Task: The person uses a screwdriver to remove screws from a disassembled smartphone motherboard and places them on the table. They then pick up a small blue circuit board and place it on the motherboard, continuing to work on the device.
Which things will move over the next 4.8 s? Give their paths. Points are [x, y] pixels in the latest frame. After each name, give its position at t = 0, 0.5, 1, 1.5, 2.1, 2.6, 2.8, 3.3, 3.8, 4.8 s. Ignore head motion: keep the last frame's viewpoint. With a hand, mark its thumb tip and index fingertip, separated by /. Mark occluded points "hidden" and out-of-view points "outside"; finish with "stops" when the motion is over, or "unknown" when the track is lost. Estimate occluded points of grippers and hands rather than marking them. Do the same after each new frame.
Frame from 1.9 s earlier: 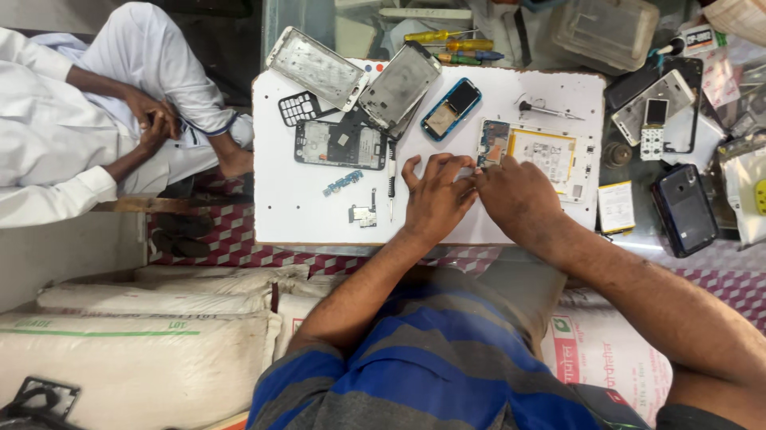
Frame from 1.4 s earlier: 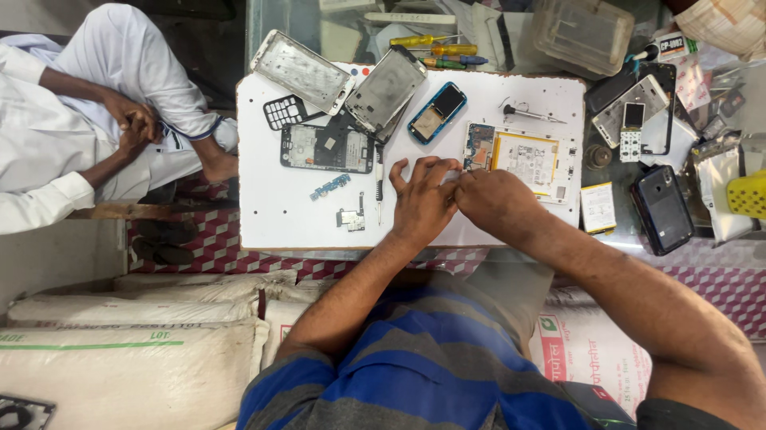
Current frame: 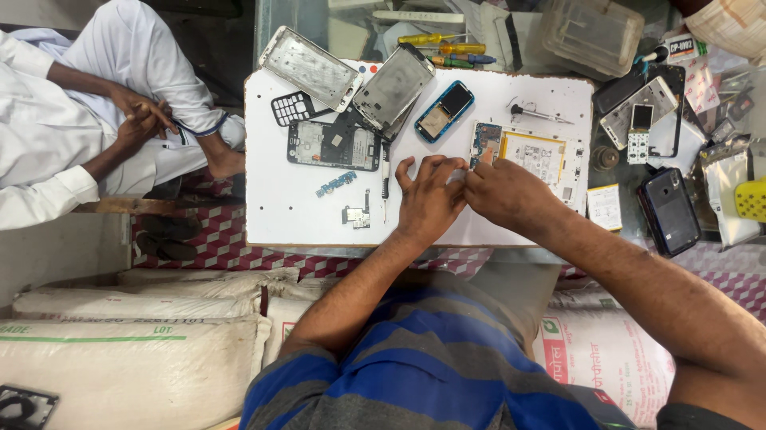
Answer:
thin gold screwdriver: hidden hidden [523, 204] [565, 214] [549, 207] [546, 203] [552, 204] [563, 223] [575, 225] [562, 217]
left hand: [465, 195]/[466, 185] [466, 195]/[467, 188] [458, 208]/[459, 186] [467, 195]/[467, 186] [469, 188]/[466, 183] [467, 186]/[463, 182] [469, 188]/[466, 184] [466, 185]/[466, 182] [464, 193]/[464, 185] [422, 222]/[411, 222]
right hand: [484, 198]/[484, 193] [481, 195]/[484, 194] [529, 210]/[515, 202] [560, 212]/[549, 207] [545, 198]/[534, 196] [542, 194]/[531, 192] [544, 194]/[532, 193] [562, 204]/[549, 198] [581, 207]/[569, 197] [564, 207]/[547, 198]

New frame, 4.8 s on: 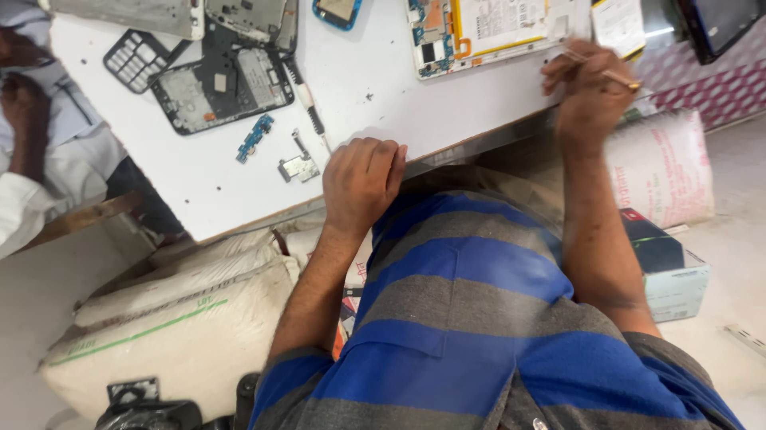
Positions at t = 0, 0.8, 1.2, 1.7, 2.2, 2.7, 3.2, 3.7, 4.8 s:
thin gold screwdriver: [601, 70] [575, 51] [574, 56] [601, 65] [615, 91] [618, 91] [618, 88] [612, 87] [605, 83]
left hand: [402, 150]/[389, 155] [395, 126]/[385, 128] [397, 121]/[388, 116] [399, 130]/[386, 136] [449, 205]/[434, 201] [425, 201]/[420, 213] [442, 223]/[435, 249] [421, 213]/[411, 229] [403, 212]/[389, 232]
right hand: [601, 56]/[574, 46] [561, 55]/[580, 34] [559, 65]/[610, 21] [588, 69]/[639, 30] [599, 100]/[648, 65] [602, 97]/[650, 54] [603, 94]/[653, 51] [598, 92]/[648, 63] [603, 81]/[647, 59]

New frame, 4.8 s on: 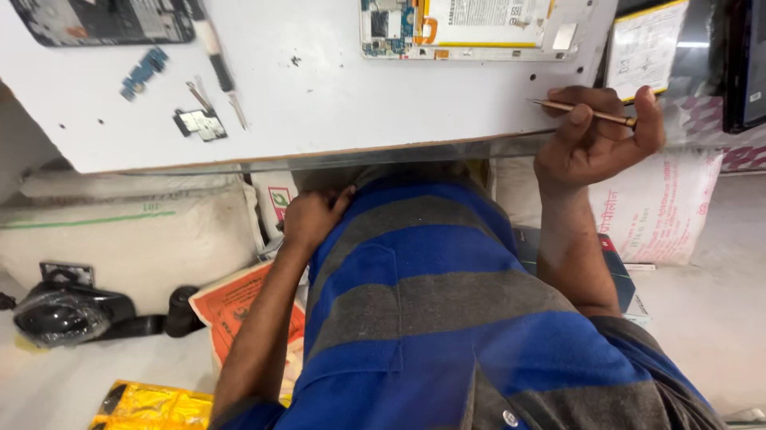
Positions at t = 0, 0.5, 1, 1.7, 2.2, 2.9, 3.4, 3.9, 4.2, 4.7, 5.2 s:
thin gold screwdriver: [584, 112] [578, 107] [578, 123] [572, 111] [572, 124] [566, 122] [563, 113] [616, 111] [618, 111] [618, 110] [618, 104]
left hand: [353, 191]/[338, 206] [345, 211]/[324, 217] [290, 150]/[281, 171] [300, 120]/[291, 141] [306, 125]/[297, 148] [302, 127]/[297, 147] [344, 122]/[323, 112] [372, 94]/[348, 76] [363, 126]/[354, 116] outside outside
right hand: [583, 109]/[637, 97] [578, 104]/[632, 85] [571, 120]/[623, 102] [562, 107]/[617, 71] [562, 119]/[620, 92] [560, 120]/[614, 95] [564, 110]/[615, 80] [622, 112]/[674, 88] [636, 116]/[686, 92] [630, 109]/[679, 91] [629, 101]/[678, 81]

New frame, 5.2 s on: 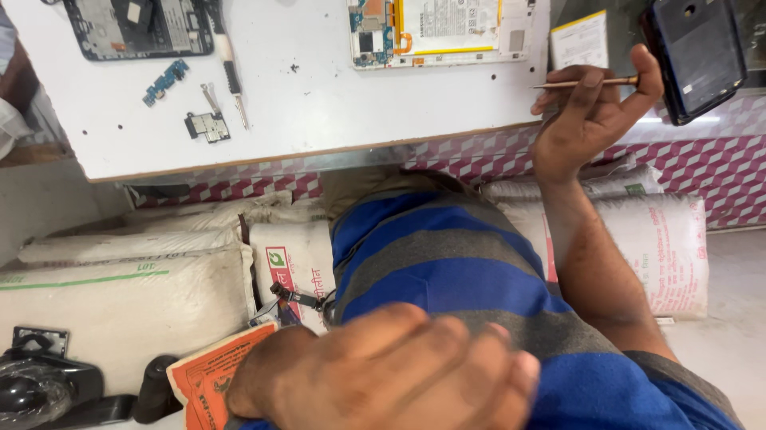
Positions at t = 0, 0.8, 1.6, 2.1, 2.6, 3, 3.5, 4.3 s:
thin gold screwdriver: [586, 84] [570, 75] [372, 57] [397, 25] [363, 57] [359, 59] [355, 60] [349, 62]
left hand: [494, 363]/[512, 362] [294, 103]/[287, 88] [277, 106]/[269, 88] [289, 93]/[277, 82] stops
right hand: [596, 77]/[634, 58] [563, 70]/[615, 43] [374, 55]/[380, 3] [388, 33]/outside [356, 61]/[358, 15] [354, 67]/[346, 28] [345, 64]/[326, 43] [363, 60]/[342, 20]

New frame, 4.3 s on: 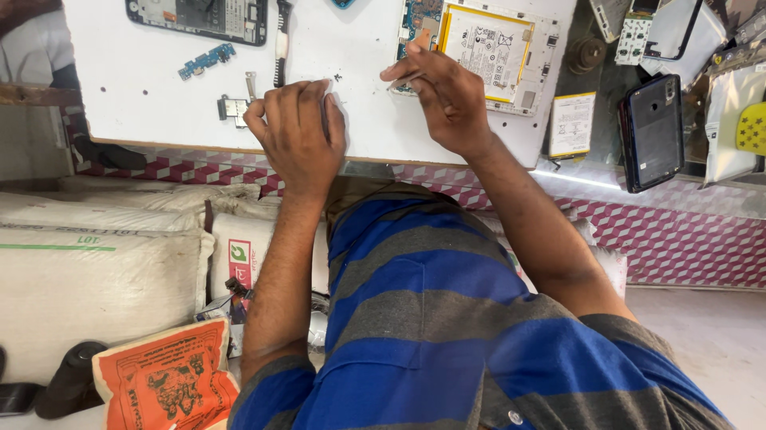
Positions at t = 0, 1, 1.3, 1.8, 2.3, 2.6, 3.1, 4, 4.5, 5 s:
thin gold screwdriver: [405, 81] [434, 67] [535, 90] [543, 108] [583, 103] [617, 109] [668, 167] [634, 146] stops
small blue circuit board: [207, 61] [207, 61] [207, 61] [207, 61] [207, 61] [207, 61] [207, 61] [217, 54] [222, 46] [323, 128]
left hand: [329, 96]/[320, 83] [378, 99]/[368, 95] [342, 95]/[338, 91] [310, 110]/[296, 92] [256, 144]/[250, 140] [326, 138]/[323, 128] [379, 108]/[372, 108] [221, 65]/[201, 52] [213, 72]/[203, 60] [313, 118]/[309, 119]
right hand: [413, 81]/[415, 44] [443, 65]/[462, 28] [537, 88]/[574, 59] [551, 111]/[588, 84] [592, 105]/[624, 86] [612, 127]/[632, 103] [669, 154]/[674, 133] [641, 122]/[624, 108] [649, 119]/[641, 106] [649, 120]/[636, 110]

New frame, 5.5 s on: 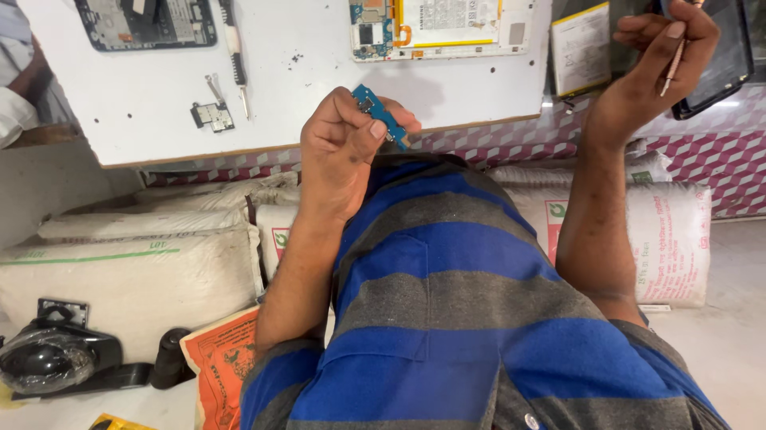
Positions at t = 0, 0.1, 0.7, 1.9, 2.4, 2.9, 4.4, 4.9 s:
small blue circuit board: [381, 117] [385, 113] [403, 95] outside outside outside outside outside
left hand: [381, 123]/[367, 126] [386, 121]/[371, 122] [402, 105]/[393, 85] outside outside [516, 23]/outside outside outside
right hand: [683, 29]/[672, 6] [681, 28]/[671, 6] [677, 22]/[667, 4] [677, 23]/[652, 23] [672, 24]/[664, 9] [672, 23]/[665, 7] [668, 28]/[660, 11] [677, 30]/[666, 16]

